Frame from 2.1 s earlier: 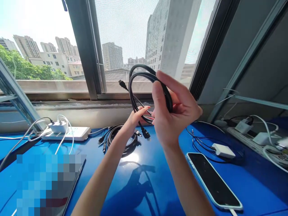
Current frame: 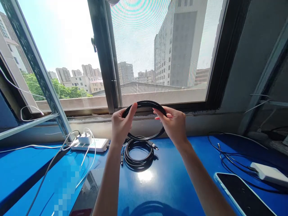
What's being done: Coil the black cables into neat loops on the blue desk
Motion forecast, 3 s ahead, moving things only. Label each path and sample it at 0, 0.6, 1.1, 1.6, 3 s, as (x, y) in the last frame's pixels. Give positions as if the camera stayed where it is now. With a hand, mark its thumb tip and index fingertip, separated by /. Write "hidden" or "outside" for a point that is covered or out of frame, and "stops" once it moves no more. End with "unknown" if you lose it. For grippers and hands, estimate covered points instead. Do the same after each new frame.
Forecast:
black HDMI cable: (144, 120) (149, 126) (140, 132) (139, 150) (139, 158)
left hand: (138, 103)/(128, 122) (135, 104)/(133, 120) (135, 113)/(135, 117) (132, 138)/(131, 138) (124, 151)/(125, 145)
right hand: (152, 107)/(152, 110) (149, 108)/(146, 125) (146, 121)/(141, 113) (142, 136)/(139, 136) (154, 140)/(152, 140)

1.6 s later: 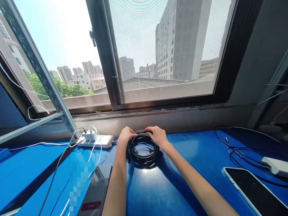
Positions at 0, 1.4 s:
black HDMI cable: (144, 146) (144, 153)
left hand: (136, 134)/(135, 134) (129, 147)/(129, 141)
right hand: (147, 132)/(143, 132) (159, 136)/(156, 135)

